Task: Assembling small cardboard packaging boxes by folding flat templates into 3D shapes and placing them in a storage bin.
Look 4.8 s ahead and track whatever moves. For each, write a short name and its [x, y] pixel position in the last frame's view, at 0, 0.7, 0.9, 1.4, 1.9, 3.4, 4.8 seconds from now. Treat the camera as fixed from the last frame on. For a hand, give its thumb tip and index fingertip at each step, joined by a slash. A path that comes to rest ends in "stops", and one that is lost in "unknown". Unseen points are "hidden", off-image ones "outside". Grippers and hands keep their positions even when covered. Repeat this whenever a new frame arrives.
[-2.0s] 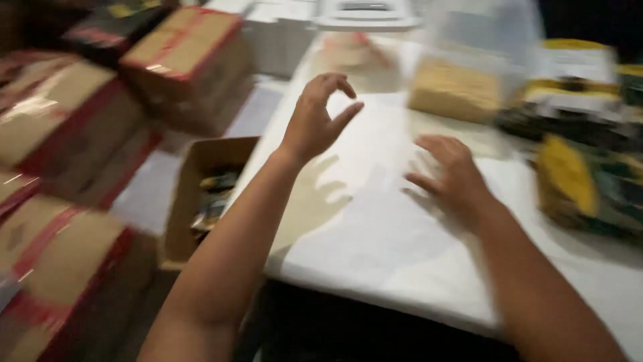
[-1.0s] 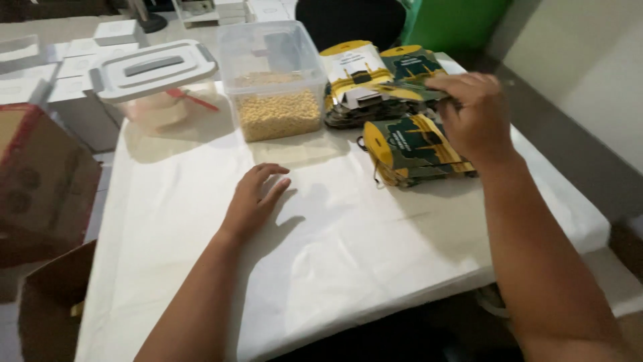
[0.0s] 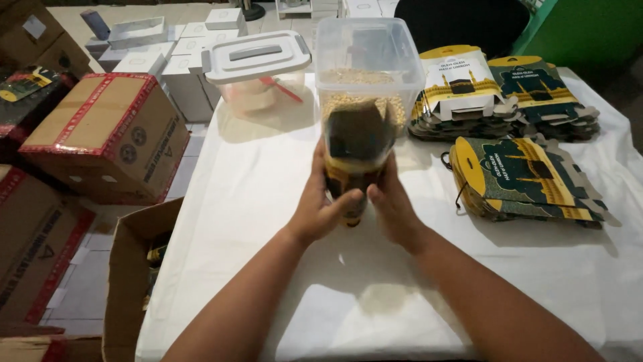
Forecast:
green and yellow cardboard packaging box: [356, 156] [360, 162] [363, 169] [350, 172] [348, 165] [352, 161] [365, 159]
left hand: [359, 192]/[323, 128] [372, 198]/[308, 127] [360, 191]/[343, 157] [339, 175]/[327, 158] [362, 211]/[363, 163] [346, 203]/[340, 184] [365, 195]/[367, 181]
right hand: [363, 186]/[379, 135] [372, 171]/[376, 142] [372, 174]/[366, 148] [400, 175]/[379, 152] [362, 201]/[394, 166] [358, 206]/[364, 182] [376, 188]/[383, 181]

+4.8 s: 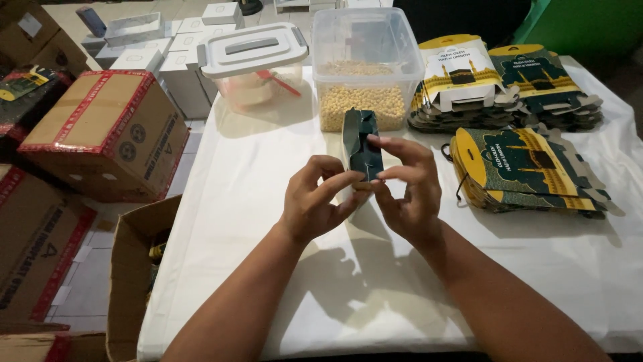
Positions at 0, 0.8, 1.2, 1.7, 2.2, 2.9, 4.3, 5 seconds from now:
green and yellow cardboard packaging box: [362, 151] [351, 148] [348, 151] [365, 159] [368, 162] [361, 157] [342, 149] [344, 151]
left hand: [363, 188]/[364, 173] [364, 191]/[337, 162] [340, 166]/[321, 145] [350, 173]/[350, 157] [363, 180]/[355, 158] [345, 172]/[355, 152] [344, 163]/[339, 145] [325, 160]/[304, 132]
right hand: [373, 180]/[381, 174] [357, 210]/[355, 168] [386, 196]/[391, 156] [359, 169]/[382, 126] [361, 166]/[373, 171] [391, 158]/[371, 141] [367, 164]/[368, 145] [366, 168]/[379, 145]

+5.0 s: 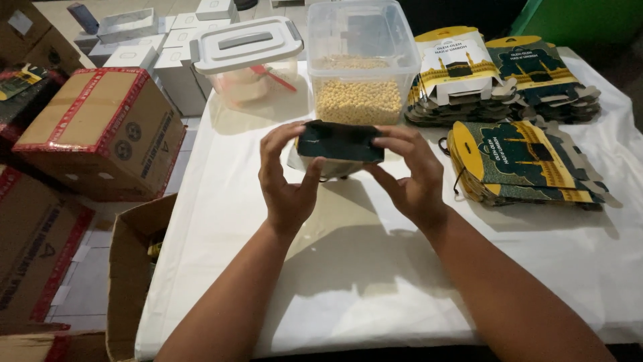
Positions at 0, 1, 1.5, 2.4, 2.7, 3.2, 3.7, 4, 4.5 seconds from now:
green and yellow cardboard packaging box: [340, 147] [351, 161] [358, 163] [358, 142] [353, 158] [348, 154] [356, 156] [360, 118] [367, 152]
left hand: [321, 156]/[298, 128] [364, 194]/[340, 156] [365, 194]/[350, 163] [363, 189]/[329, 122] [345, 176]/[332, 142] [354, 182]/[337, 153] [347, 167]/[340, 136] [316, 145]/[294, 122] [344, 160]/[301, 113]
right hand: [362, 163]/[375, 140] [407, 200]/[361, 150] [354, 177]/[383, 149] [357, 163]/[389, 120] [354, 178]/[382, 129] [349, 182]/[368, 148] [358, 173]/[393, 129] [376, 143]/[432, 99] [373, 151]/[405, 111]

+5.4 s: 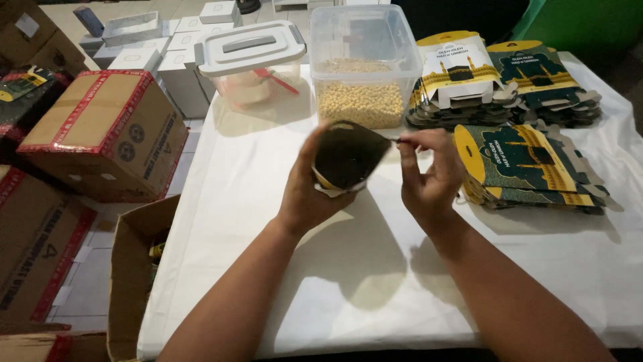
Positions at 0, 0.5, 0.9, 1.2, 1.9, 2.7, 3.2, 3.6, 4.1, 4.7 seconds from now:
green and yellow cardboard packaging box: [349, 158] [352, 161] [347, 160] [347, 160] [339, 162] [339, 167] [348, 169] [352, 168] [337, 166] [82, 214]
left hand: [356, 186]/[321, 118] [362, 192]/[329, 121] [325, 162]/[329, 124] [320, 164]/[333, 131] [308, 158]/[323, 133] [318, 153]/[310, 159] [338, 166]/[329, 170] [313, 154]/[324, 164] [338, 187]/[308, 143] [73, 232]/[64, 223]
right hand: [401, 143]/[402, 140] [383, 167]/[378, 158] [370, 161]/[369, 149] [357, 184]/[357, 162] [367, 166]/[374, 152] [357, 172]/[369, 159] [337, 192]/[335, 158] [385, 153]/[389, 155] [337, 212]/[338, 177] [347, 212]/[339, 186]

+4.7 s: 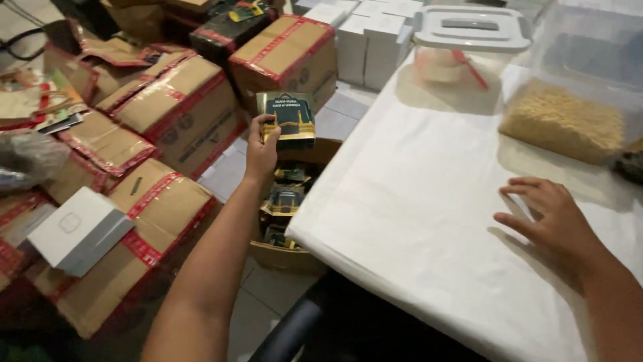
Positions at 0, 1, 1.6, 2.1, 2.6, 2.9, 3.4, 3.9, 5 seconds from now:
green and yellow cardboard packaging box: outside outside outside outside [541, 164] [532, 131] [556, 137] [577, 147] [574, 142]
left hand: [276, 129]/[274, 121] [538, 183]/[538, 161] [541, 188]/[535, 177] [544, 189]/[540, 178] [488, 136]/[497, 136] [500, 130]/[500, 119] [541, 201]/[538, 99] [551, 199]/[546, 126] [556, 197]/[575, 164]
right hand: [498, 220]/[500, 192] [588, 204]/[623, 178] outside outside [596, 158]/[562, 156] [593, 163]/[585, 128] [563, 188]/[545, 133] [572, 174]/[596, 152] [548, 194]/[604, 171]

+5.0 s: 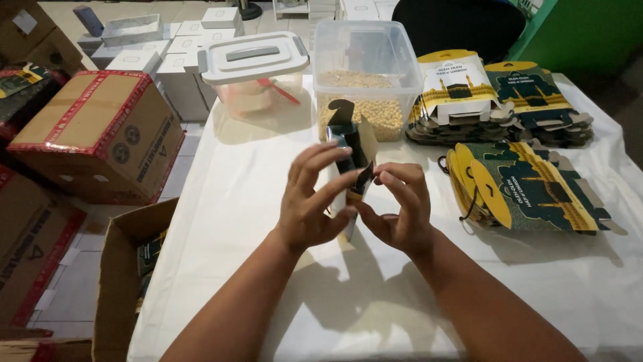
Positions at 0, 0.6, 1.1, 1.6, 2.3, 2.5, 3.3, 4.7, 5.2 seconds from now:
green and yellow cardboard packaging box: [349, 161] [349, 165] [353, 163] [354, 167] [362, 160] [360, 162] [349, 156] [367, 174] [348, 172]
left hand: [363, 209]/[364, 173] [355, 202]/[345, 174] [355, 202]/[347, 192] [319, 176]/[306, 131] [362, 201]/[362, 181] [359, 194]/[360, 183] [346, 183]/[329, 155] [358, 187]/[357, 170] [342, 182]/[351, 164]
right hand: [358, 207]/[382, 175] [359, 193]/[359, 183] [357, 195]/[361, 187] [371, 179]/[390, 166] [374, 189]/[374, 185] [366, 191]/[380, 181] [344, 240]/[331, 187] [363, 175]/[369, 184] [370, 181]/[357, 158]

